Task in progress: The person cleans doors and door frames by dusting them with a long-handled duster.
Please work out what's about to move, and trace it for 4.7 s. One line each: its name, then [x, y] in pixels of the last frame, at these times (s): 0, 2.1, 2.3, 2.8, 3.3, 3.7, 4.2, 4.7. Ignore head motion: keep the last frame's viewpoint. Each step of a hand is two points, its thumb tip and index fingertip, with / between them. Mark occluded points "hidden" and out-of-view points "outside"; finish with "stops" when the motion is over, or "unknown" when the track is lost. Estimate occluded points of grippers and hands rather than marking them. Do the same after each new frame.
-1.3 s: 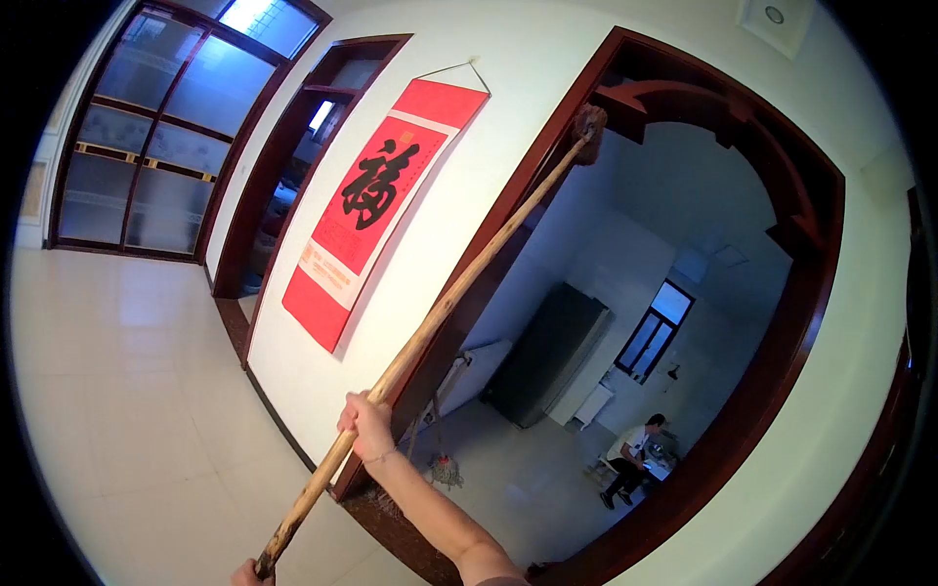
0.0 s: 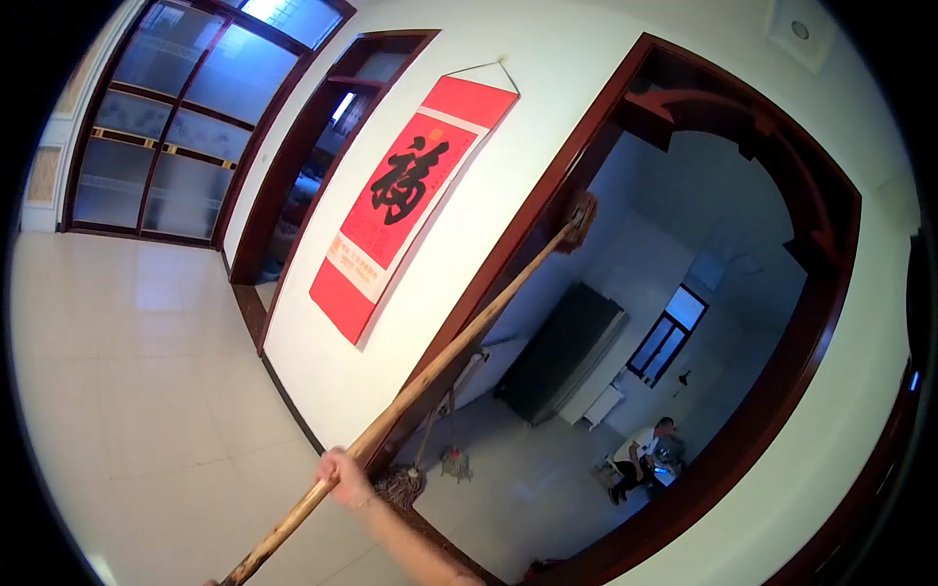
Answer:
long wooden-handled duster mop: hidden [432, 341] [457, 319] [507, 317] [547, 323] [572, 336] [561, 331] [555, 335]

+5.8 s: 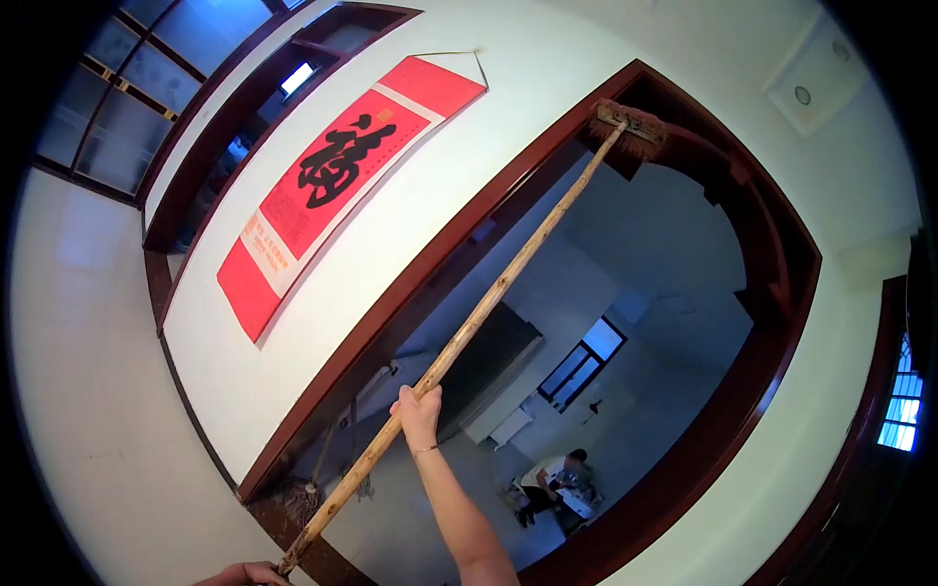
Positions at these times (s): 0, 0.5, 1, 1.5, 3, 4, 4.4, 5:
long wooden-handled duster mop: [473, 322] [494, 318] [554, 343] [598, 364] [611, 394] [640, 393] [641, 380] [642, 384]
left hand: [288, 583]/[288, 581] [318, 558]/[301, 558] [369, 556]/[347, 557] [396, 540]/[376, 540] [340, 528]/[331, 522] [448, 527]/[433, 525] [473, 513]/[458, 509] [463, 525]/[450, 521]
right hand: [407, 387]/[417, 387] [471, 322]/[477, 324] [555, 317]/[561, 319] [609, 328]/[611, 334] [610, 379]/[612, 385] [604, 404]/[608, 411] [617, 382]/[620, 389] [614, 394]/[618, 397]

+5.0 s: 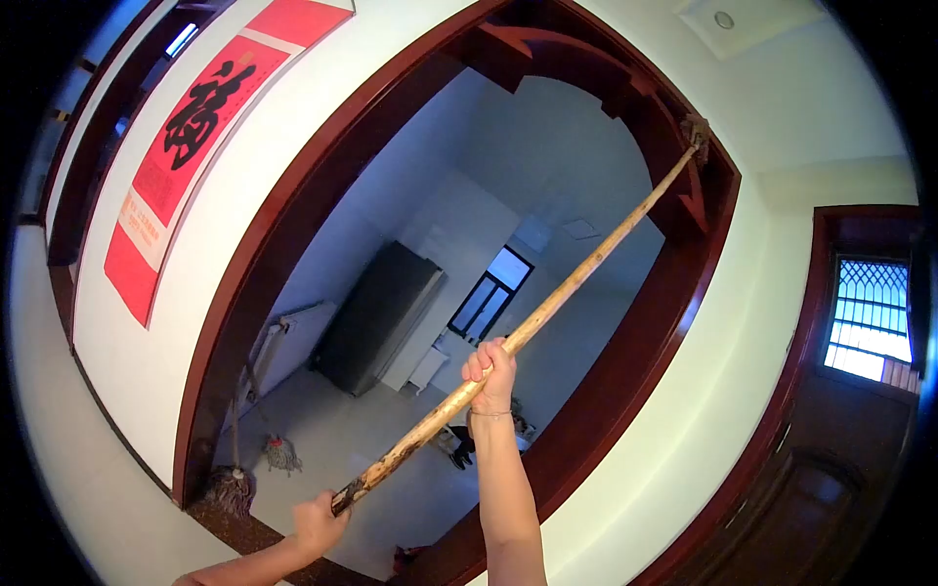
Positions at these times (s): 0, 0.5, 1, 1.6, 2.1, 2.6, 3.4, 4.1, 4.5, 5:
long wooden-handled duster mop: [528, 328] [576, 362] [577, 363] [569, 331] [532, 294] [527, 268] [455, 236] [403, 229] [369, 224] [339, 211]
left hand: [348, 506]/[335, 503] [367, 531]/[356, 519] [374, 544]/[362, 529] [380, 487]/[369, 477] [320, 451]/[312, 438] [303, 452]/[293, 444] [296, 446]/[283, 440] [256, 417]/[244, 407] [244, 405]/[233, 398] [237, 404]/[224, 400]
right hand: [491, 343]/[496, 346] [540, 379]/[543, 387] [533, 388]/[535, 397] [523, 345]/[524, 355] [484, 302]/[493, 314] [464, 296]/[473, 307] [395, 272]/[405, 277] [351, 249]/[364, 260] [328, 238]/[340, 250] [296, 239]/[306, 245]

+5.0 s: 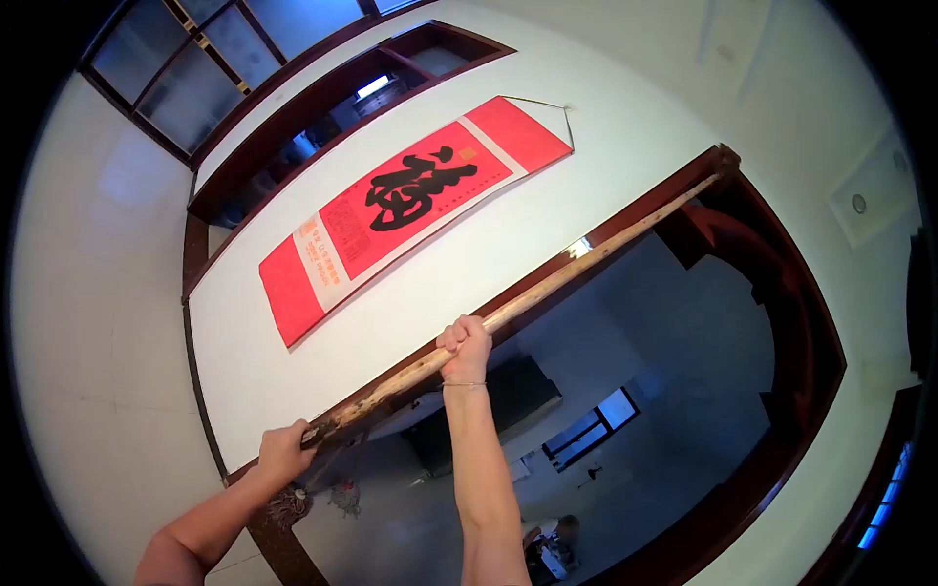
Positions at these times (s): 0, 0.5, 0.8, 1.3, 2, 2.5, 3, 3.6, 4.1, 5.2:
long wooden-handled duster mop: [519, 305] [514, 350] [538, 338] [574, 375] [539, 388] [552, 395] [576, 395] [533, 376] [565, 390] [592, 393]
left hand: [314, 446]/[303, 433] [292, 524]/[282, 514] [343, 517]/[331, 513] [347, 547]/[332, 543] [264, 553]/[255, 546] [295, 532]/[289, 526] [360, 490]/[356, 483] [289, 500]/[286, 490] [330, 495]/[327, 487] [368, 537]/[353, 534]
right hand: [462, 318]/[471, 329] [410, 402]/[420, 415] [473, 368]/[481, 372] [518, 393]/[523, 397] [450, 434]/[456, 441] [499, 418]/[506, 430] [551, 394]/[556, 406] [485, 397]/[488, 405] [545, 394]/[544, 402] [555, 407]/[559, 413]

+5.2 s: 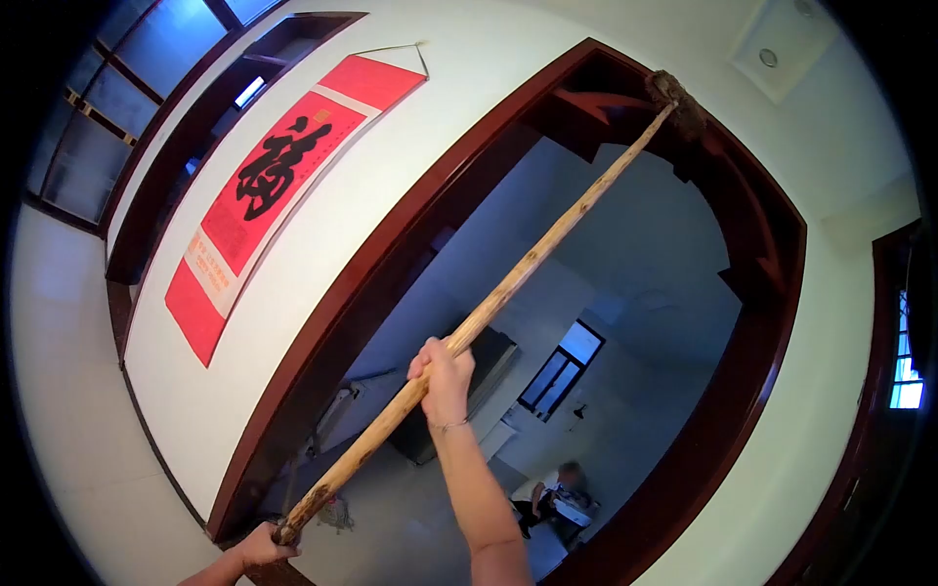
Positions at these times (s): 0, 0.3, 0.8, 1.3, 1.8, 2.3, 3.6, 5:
long wooden-handled duster mop: [482, 315] [528, 329] [573, 381] [579, 424] [570, 434] [580, 400] [589, 437] [510, 374]
left hand: [298, 548]/[284, 549] [335, 544]/[315, 541] [333, 551]/[316, 546] outside [329, 583]/[314, 578] [388, 566]/[374, 567] outside [337, 539]/[326, 539]
right hand: [430, 342]/[438, 349] [501, 331]/[506, 335] [545, 378]/[552, 385] [547, 423]/[547, 436] [536, 435]/[537, 443] [547, 408]/[552, 415] [552, 450]/[559, 454] [493, 370]/[497, 380]

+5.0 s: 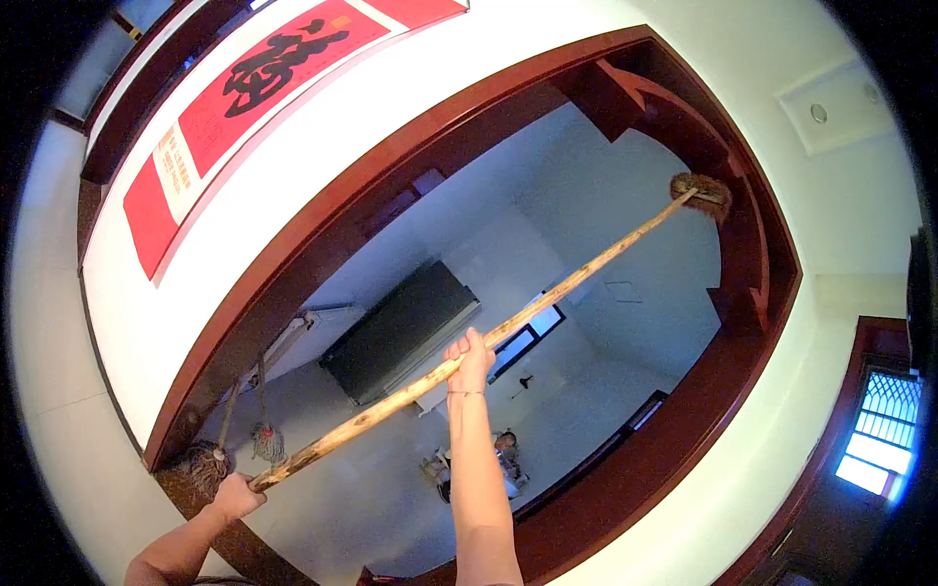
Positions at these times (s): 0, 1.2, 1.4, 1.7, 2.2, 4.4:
long wooden-handled duster mop: [490, 340] [516, 323] [514, 329] [467, 394] [486, 531] outside
left hand: [263, 501]/[252, 498] [250, 517]/[235, 511] [228, 531]/[215, 522] [177, 550]/[170, 541] outside unknown
right hand: [470, 330]/[473, 344] [523, 288]/[524, 303] [517, 296]/[518, 315] [435, 378]/[440, 396] [425, 541]/[429, 551] outside

